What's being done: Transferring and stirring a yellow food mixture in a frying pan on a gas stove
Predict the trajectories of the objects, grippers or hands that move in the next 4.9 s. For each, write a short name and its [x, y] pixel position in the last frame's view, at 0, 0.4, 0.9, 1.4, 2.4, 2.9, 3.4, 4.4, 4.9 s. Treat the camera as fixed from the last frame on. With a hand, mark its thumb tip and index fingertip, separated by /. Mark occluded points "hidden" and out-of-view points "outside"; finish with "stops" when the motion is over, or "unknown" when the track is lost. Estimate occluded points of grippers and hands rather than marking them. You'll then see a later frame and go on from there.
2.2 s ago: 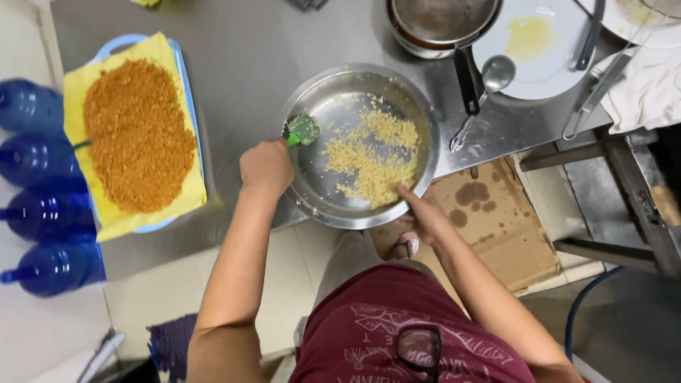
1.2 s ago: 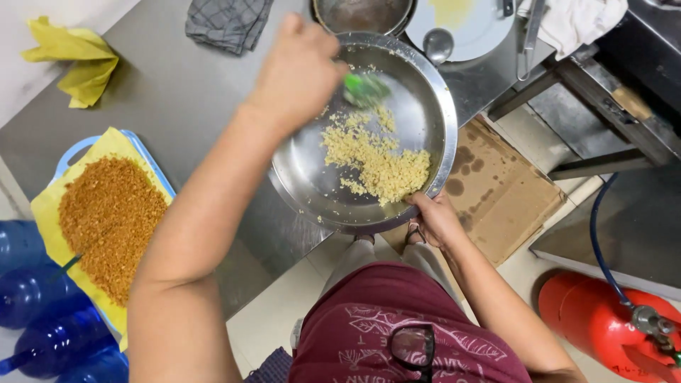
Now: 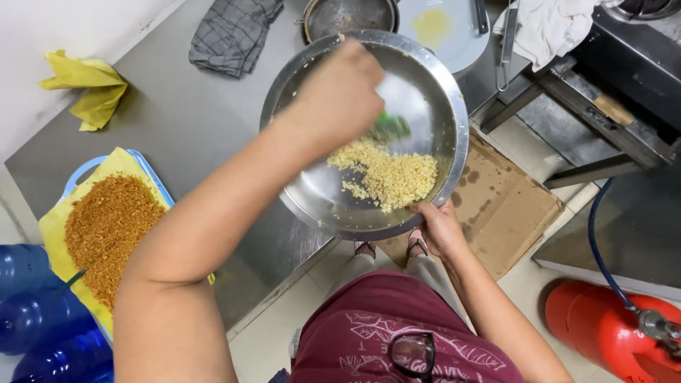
large steel mixing bowl: [364, 134] [366, 123] [372, 115] [380, 110] [609, 107] outside outside outside outside
green silicone spatula: [381, 123] [389, 142] [370, 139] [357, 150] [613, 127] outside outside outside outside
left hand: [364, 126]/[353, 117] [370, 129]/[362, 140] [345, 130]/[348, 130] [337, 150]/[341, 145] [583, 120]/[595, 118] [656, 84]/[650, 54] outside outside outside
right hand: [413, 205]/[427, 200] [413, 197]/[426, 213] [415, 192]/[431, 196] [419, 194]/[427, 185] [571, 210]/[578, 205] [667, 188]/outside [680, 166]/outside outside outside

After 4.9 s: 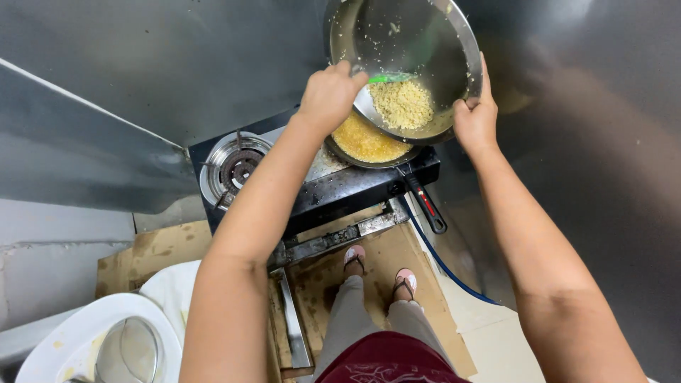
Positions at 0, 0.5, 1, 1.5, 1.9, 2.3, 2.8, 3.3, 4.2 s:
large steel mixing bowl: [404, 62] [397, 59] [385, 62] [378, 59] [371, 56] [375, 54] [383, 54] [389, 45] [386, 48]
green silicone spatula: [378, 79] [385, 91] [393, 106] [353, 82] [382, 98] [375, 103] [358, 103] [362, 76] [358, 78]
left hand: [343, 92]/[355, 83] [361, 104]/[368, 96] [382, 120]/[384, 114] [342, 101]/[343, 97] [365, 114]/[367, 114] [349, 119]/[362, 108] [338, 126]/[344, 114] [324, 93]/[349, 80] [325, 95]/[344, 87]
right hand: [466, 107]/[481, 53] [460, 106]/[477, 52] [456, 112]/[462, 60] [452, 112]/[459, 63] [447, 95]/[455, 59] [460, 95]/[468, 54] [465, 101]/[480, 51] [474, 96]/[490, 36] [470, 101]/[491, 40]

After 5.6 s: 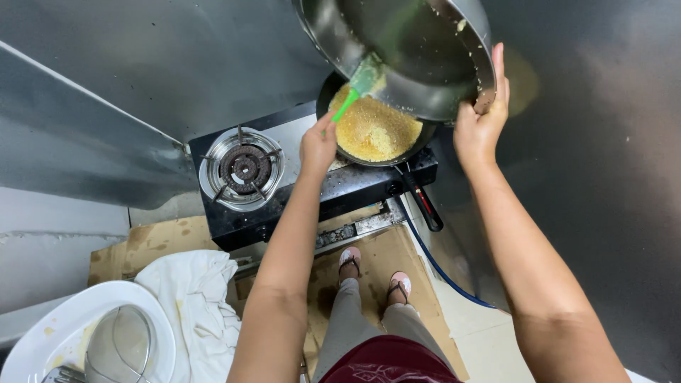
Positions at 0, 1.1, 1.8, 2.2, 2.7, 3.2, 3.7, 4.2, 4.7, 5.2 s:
large steel mixing bowl: [396, 47] [396, 43] [433, 54] [426, 49] [427, 54] [414, 49] [431, 41] [362, 135] outside outside
green silicone spatula: [352, 96] [380, 117] [340, 119] [356, 107] [328, 114] [358, 96] [324, 120] [305, 213] outside outside
left hand: [332, 125]/[336, 113] [348, 136]/[366, 119] [317, 147]/[323, 132] [330, 133]/[338, 122] [308, 134]/[314, 126] [332, 117]/[340, 105] [315, 152]/[316, 136] [306, 247]/[280, 223] outside outside
right hand: [468, 103]/[503, 47] [470, 93]/[499, 45] [465, 106]/[506, 73] [474, 107]/[508, 74] [481, 108]/[524, 52] [472, 91]/[511, 44] [470, 99]/[514, 56] [411, 179]/[421, 170] [314, 353]/[303, 325] outside

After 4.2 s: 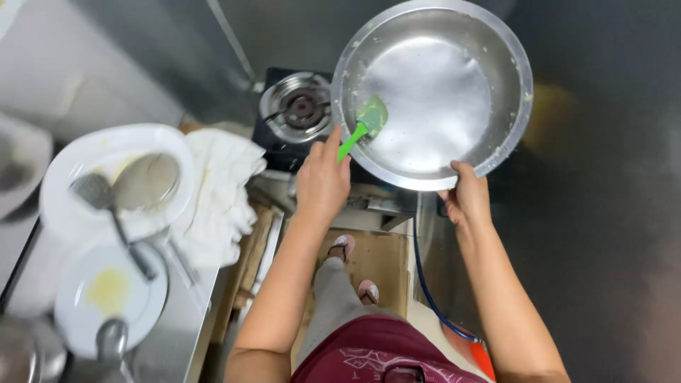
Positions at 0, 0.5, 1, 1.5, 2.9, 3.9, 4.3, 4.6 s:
large steel mixing bowl: [432, 94] [212, 203] outside outside hidden hidden hidden hidden
green silicone spatula: [360, 130] [185, 275] outside outside hidden hidden hidden hidden
black slotted turner: [115, 218] [115, 218] [115, 218] [115, 218] [78, 197] [409, 122] [433, 99] [441, 83]
left hand: [345, 160]/[337, 128] [172, 310]/[90, 304] outside outside [98, 264]/[112, 260] [389, 135]/[390, 133] [412, 114]/[412, 114] [424, 102]/[424, 98]
right hand: [452, 156]/[462, 159] [321, 226]/[321, 204] outside outside [443, 273]/[440, 271] [444, 200]/[455, 186] stops

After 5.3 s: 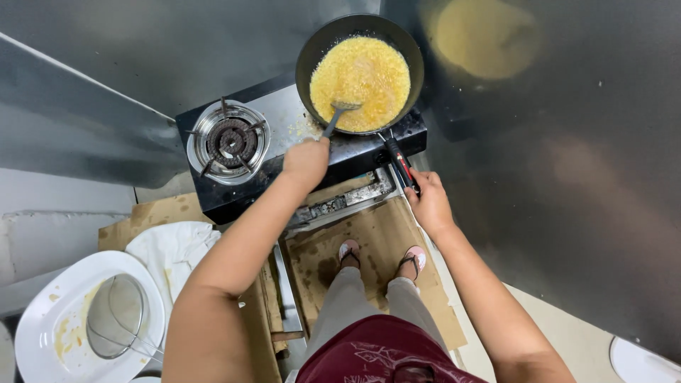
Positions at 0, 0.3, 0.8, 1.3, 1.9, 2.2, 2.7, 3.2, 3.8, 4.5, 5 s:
black slotted turner: [334, 119] [331, 128] [339, 112] [342, 114] [357, 120] [339, 117] [347, 121] [345, 123] [360, 116] [334, 107] [334, 114]
left hand: [320, 150]/[321, 146] [319, 149]/[319, 153] [337, 141]/[335, 142] [334, 149]/[339, 149] [349, 153]/[353, 147] [340, 150]/[342, 150] [344, 150]/[348, 147] [344, 153]/[347, 151] [355, 148]/[359, 144] [337, 140]/[340, 139] [338, 145]/[339, 141]
right hand: [406, 189]/[410, 169] [408, 193]/[418, 170] [438, 237]/[451, 216] [453, 303]/[465, 290] [446, 339]/[457, 330] [448, 339]/[457, 330] [446, 339]/[454, 331] [458, 331]/[452, 332] [459, 341]/[461, 331] [455, 343]/[459, 336] [440, 341]/[444, 333]

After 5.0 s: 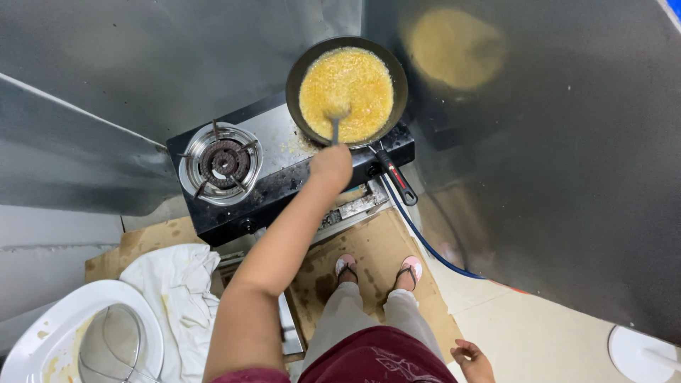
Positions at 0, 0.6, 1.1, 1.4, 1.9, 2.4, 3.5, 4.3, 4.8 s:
black slotted turner: [335, 128] [348, 127] [355, 127] [365, 127] [366, 103] [369, 93] [377, 118] [363, 113] [360, 112]
left hand: [338, 158]/[339, 155] [342, 157]/[344, 152] [372, 157]/[367, 151] [369, 215]/[365, 184] [230, 367]/[214, 357] outside outside outside outside
right hand: [452, 348]/[454, 340] [446, 333]/[447, 327] [385, 144]/[379, 140] [369, 162]/[371, 148] [386, 119]/[388, 116] [390, 102]/[385, 98] [404, 129]/[400, 123] [384, 128]/[387, 122] [381, 124]/[386, 119]

